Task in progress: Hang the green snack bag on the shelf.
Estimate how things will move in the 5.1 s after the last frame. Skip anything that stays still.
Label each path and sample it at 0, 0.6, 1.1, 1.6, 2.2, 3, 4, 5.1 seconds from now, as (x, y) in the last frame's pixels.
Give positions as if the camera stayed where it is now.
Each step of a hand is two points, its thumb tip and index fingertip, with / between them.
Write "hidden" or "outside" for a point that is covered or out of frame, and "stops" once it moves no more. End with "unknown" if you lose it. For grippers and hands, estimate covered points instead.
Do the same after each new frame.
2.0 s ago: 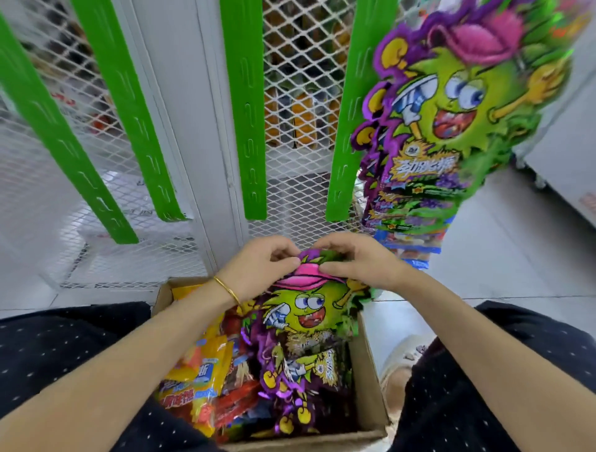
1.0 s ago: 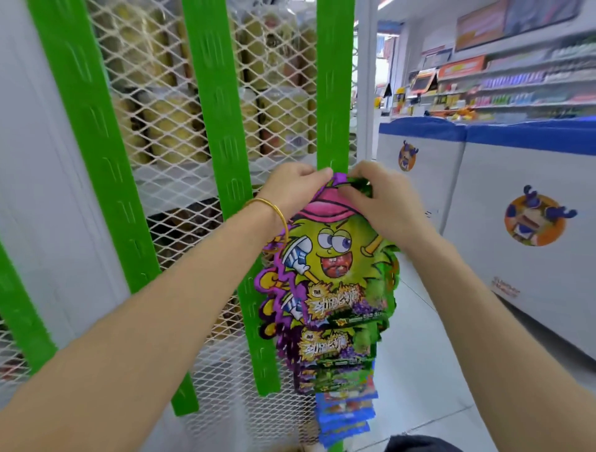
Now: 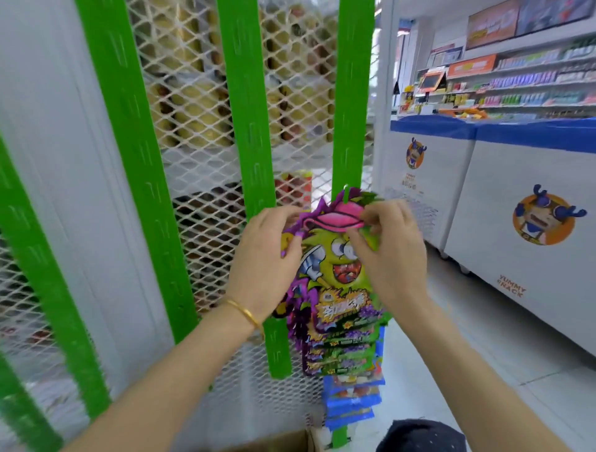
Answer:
green and purple cartoon snack bag: (343, 263) (349, 309) stops
green and purple cartoon snack bag: hidden outside outside (295, 396) (349, 221) (346, 231) (346, 229) (339, 240)
left hand: (302, 233)/(304, 205) outside/(195, 439) outside (273, 334)/(276, 338) (349, 103)/(347, 129) (355, 117)/(348, 140) (365, 118)/(356, 137) (343, 146)/(343, 134)
right hand: (349, 227)/(362, 218) outside outside/(234, 450) (295, 354)/(304, 359) (365, 143)/(376, 145) (366, 147)/(371, 144) (365, 139)/(377, 149) (358, 163)/(373, 157)

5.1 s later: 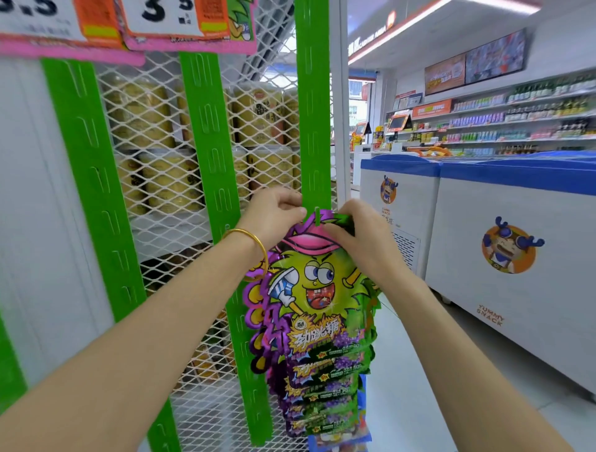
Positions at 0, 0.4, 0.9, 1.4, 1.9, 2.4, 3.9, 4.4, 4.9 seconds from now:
green and purple cartoon snack bag: (317, 285) (324, 338) stops
green and purple cartoon snack bag: hidden hidden outside outside outside outside (329, 232) (317, 250) (330, 303)
left hand: (306, 210)/(306, 198) (257, 322)/(259, 296) outside outside outside outside (322, 148)/(311, 157) (311, 164)/(309, 162) (239, 371)/(246, 349)
right hand: (321, 223)/(335, 216) (285, 325)/(289, 317) outside outside outside outside/(233, 451) (328, 161)/(340, 168) (319, 190)/(339, 195) (259, 360)/(258, 350)

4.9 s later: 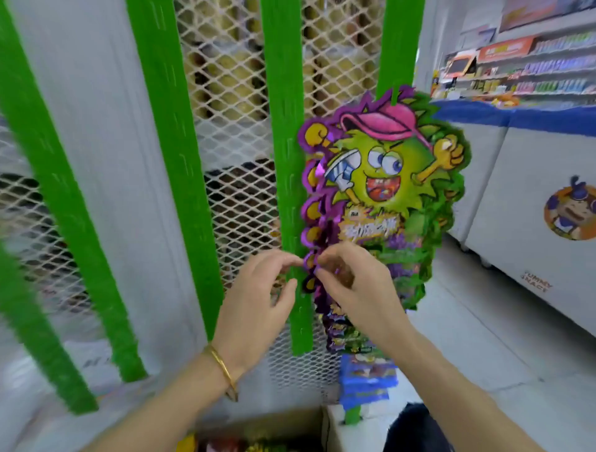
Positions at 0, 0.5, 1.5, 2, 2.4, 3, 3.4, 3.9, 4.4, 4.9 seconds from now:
green and purple cartoon snack bag: hidden outside (254, 444) (401, 235) (432, 81) (415, 99) (419, 110) (435, 143) stops
left hand: (299, 277)/(305, 259) (209, 415)/(217, 405) (258, 402)/(257, 404) (380, 84)/(380, 84) outside outside/(392, 19) (393, 48)/(390, 1) (225, 396)/(235, 375) (207, 414)/(214, 400) (241, 450)/(234, 448)
right hand: (316, 272)/(317, 262) outside (277, 383)/(271, 372) (408, 164)/(415, 137) (442, 5)/(450, 11) (417, 20)/(431, 31) (422, 43)/(464, 21) (262, 408)/(264, 402) outside (249, 431)/(245, 431)

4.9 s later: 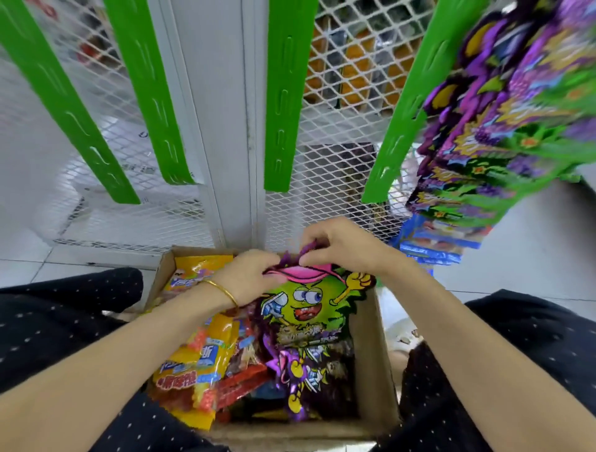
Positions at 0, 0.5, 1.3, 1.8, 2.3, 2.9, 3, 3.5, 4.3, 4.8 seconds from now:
green and purple cartoon snack bag: (312, 363) (312, 363) (312, 363) (312, 363) (312, 363) (312, 363) (312, 363) (300, 323) hidden hidden
left hand: (287, 277)/(278, 275) outside unknown
right hand: (301, 263)/(299, 262) outside unknown

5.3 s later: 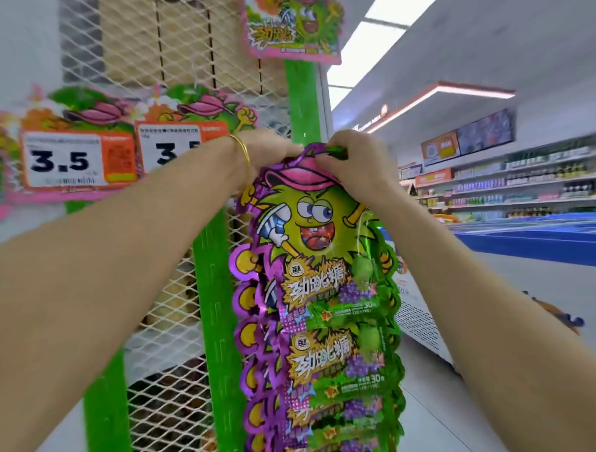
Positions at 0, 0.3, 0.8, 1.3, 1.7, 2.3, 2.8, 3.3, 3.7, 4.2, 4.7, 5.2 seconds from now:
green and purple cartoon snack bag: (315, 228) (319, 241) (317, 254) (314, 265) (308, 301) stops
left hand: (305, 150)/(302, 162) (303, 149)/(298, 160) (299, 183)/(296, 177) (291, 188)/(290, 171) (277, 228)/(261, 188) (281, 344)/(254, 299) (271, 375)/(243, 324) outside/(262, 372) outside/(265, 388) outside outside outside
right hand: (315, 151)/(323, 152) (313, 166)/(330, 167) (312, 179)/(328, 177) (316, 189)/(332, 177) (384, 287)/(402, 270) (367, 365)/(362, 334) (357, 391)/(370, 338) (370, 432)/(373, 362) (369, 442)/(368, 376) outside outside outside

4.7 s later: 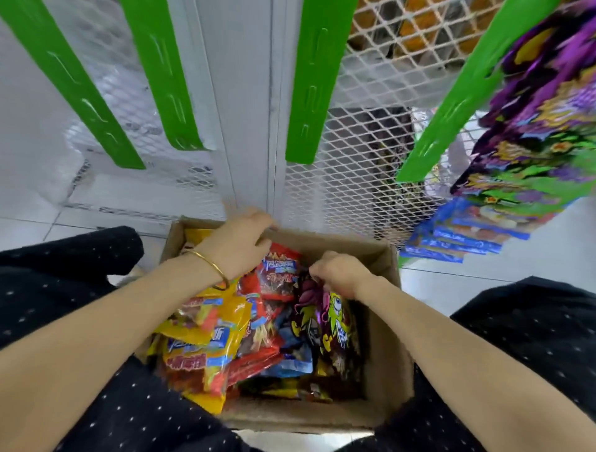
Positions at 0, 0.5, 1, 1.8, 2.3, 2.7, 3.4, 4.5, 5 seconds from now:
green and purple cartoon snack bag: (335, 322) (371, 292) hidden hidden hidden hidden hidden hidden hidden
green and purple cartoon snack bag: hidden (351, 363) hidden hidden hidden hidden hidden (325, 325) (333, 327)
left hand: (268, 235)/(280, 221) (355, 261)/(354, 262) unknown
right hand: (326, 281)/(315, 274) (386, 233)/(379, 231) unknown

